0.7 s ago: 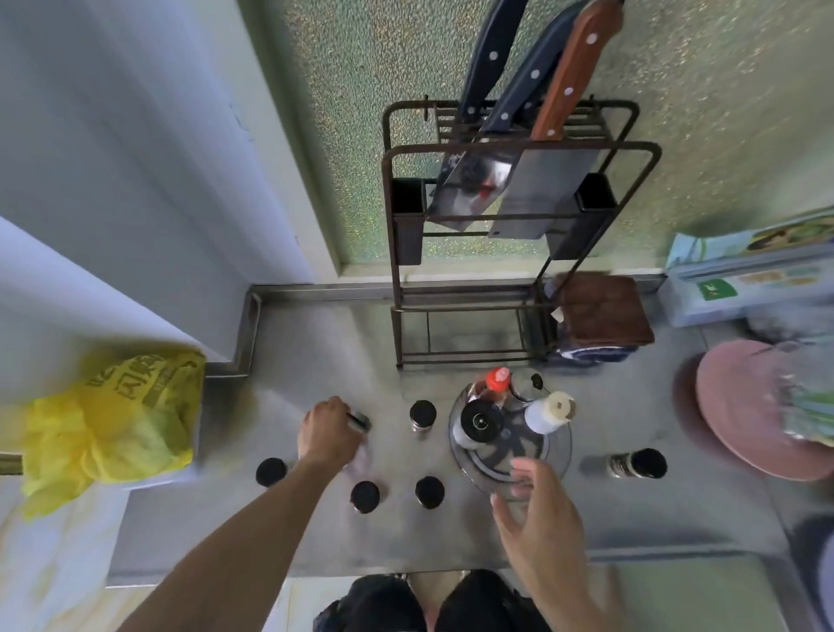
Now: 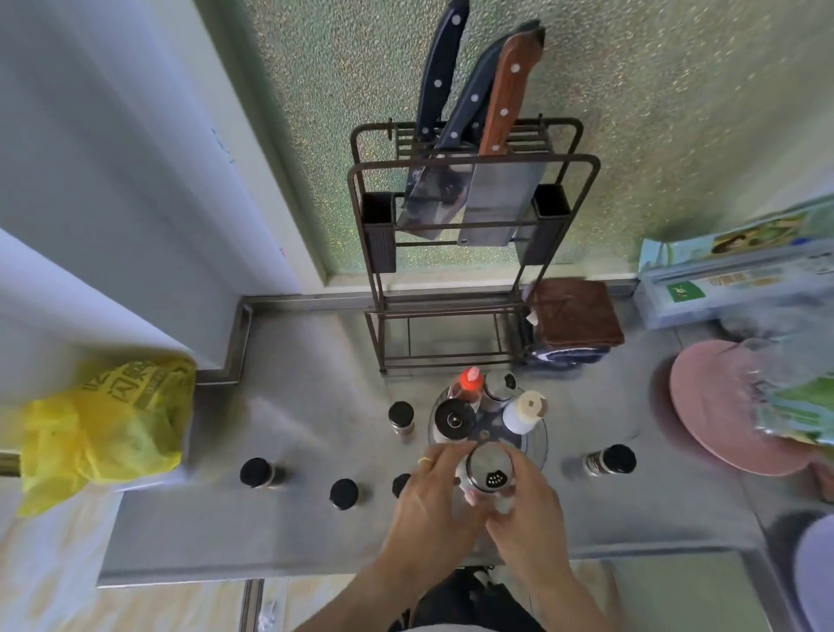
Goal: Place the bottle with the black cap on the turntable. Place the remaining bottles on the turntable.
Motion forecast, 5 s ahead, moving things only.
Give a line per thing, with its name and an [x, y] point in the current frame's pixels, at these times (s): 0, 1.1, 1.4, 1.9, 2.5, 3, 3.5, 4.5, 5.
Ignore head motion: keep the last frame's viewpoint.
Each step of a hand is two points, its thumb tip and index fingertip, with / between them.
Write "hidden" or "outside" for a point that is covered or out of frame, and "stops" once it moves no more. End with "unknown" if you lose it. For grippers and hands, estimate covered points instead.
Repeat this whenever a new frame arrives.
glass shaker with silver lid: [487, 472] [460, 446] stops
black-capped spice jar: [261, 473] [267, 476] [268, 477] [486, 442] [510, 467] hidden hidden [467, 461] [467, 461]
black-capped spice jar: [344, 494] [344, 494] [411, 488] [542, 478] [514, 465] [493, 482] stops
black-capped spice jar: [610, 460] [610, 460] [610, 460] [610, 460] [610, 460] [609, 460] [545, 475] [523, 473] [523, 473]
black-capped spice jar: [401, 486] [401, 486] [401, 486] [401, 486] [401, 486] [401, 486] [401, 486] [401, 486] [419, 480]
left hand: [487, 499]/[482, 446] [265, 477]/[271, 441] [253, 489]/[263, 475] [487, 455]/[487, 427] [506, 467]/[520, 445] [517, 510]/[518, 463] [505, 496]/[512, 474] [382, 440]/[408, 400] [388, 440]/[394, 414]
right hand: [467, 505]/[481, 460] [330, 513]/[330, 468] [337, 507]/[326, 485] [536, 503]/[540, 473] [520, 476]/[518, 448] [604, 483]/[615, 448] [540, 494]/[557, 463] [445, 523]/[446, 487] [420, 506]/[422, 477]

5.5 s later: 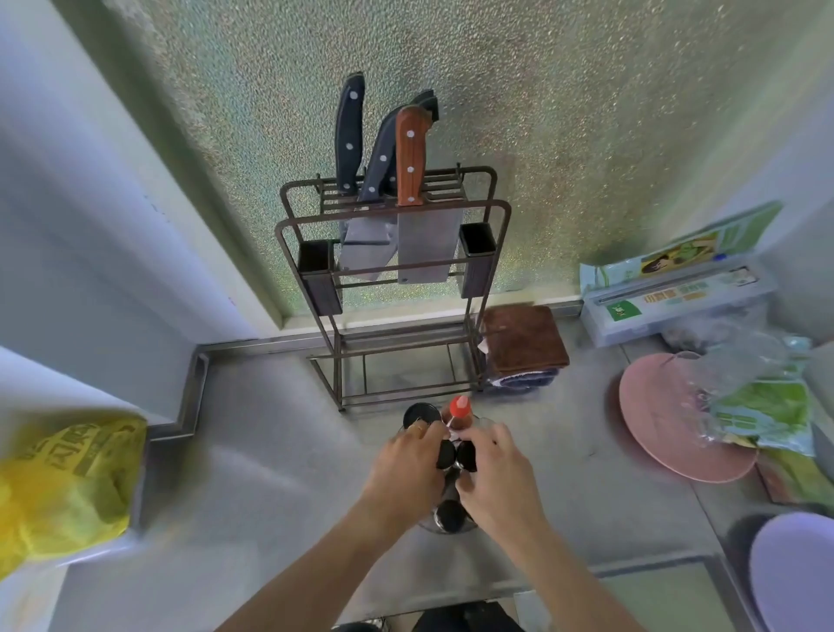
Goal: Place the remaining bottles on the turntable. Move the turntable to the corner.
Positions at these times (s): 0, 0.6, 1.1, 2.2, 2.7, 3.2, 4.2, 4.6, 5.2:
clear round turntable: [451, 485] [451, 485] [451, 485] [446, 464] [392, 494] [249, 469] [247, 414] [239, 412] [239, 412]
glass shaker with silver lid: [405, 474] [405, 474] [405, 474] [402, 472] [340, 507] [199, 475] [204, 407] [179, 407] [179, 407]
black-capped spice jar: [421, 498] [421, 498] [421, 498] [415, 501] [353, 535] [201, 508] [202, 432] hidden hidden
black-capped spice jar: [450, 515] [450, 515] [450, 515] [445, 522] [348, 525] [239, 528] [235, 448] hidden hidden
black-capped spice jar: [478, 504] [478, 504] [478, 504] [475, 508] [372, 510] [254, 513] [244, 436] hidden hidden
black-capped spice jar: [446, 455] [442, 477] [436, 475] [433, 477] [373, 516] [229, 480] [228, 412] hidden hidden
black-capped spice jar: [465, 455] [459, 462] [460, 463] [460, 467] [404, 504] [264, 469] [254, 404] hidden hidden
left hand: [447, 465]/[445, 438] [448, 482]/[451, 450] [373, 478]/[383, 435] [398, 494]/[397, 454] [349, 521]/[331, 485] [189, 498]/[202, 461] [186, 440]/[197, 419] [219, 425]/[223, 398] [221, 426]/[230, 401]
right hand: [459, 472]/[458, 439] [465, 486]/[466, 459] [511, 452]/[506, 421] [482, 457]/[487, 456] [423, 487]/[439, 470] [304, 455]/[308, 462] [302, 403]/[299, 398] [236, 421]/[253, 384] [243, 427]/[263, 393]

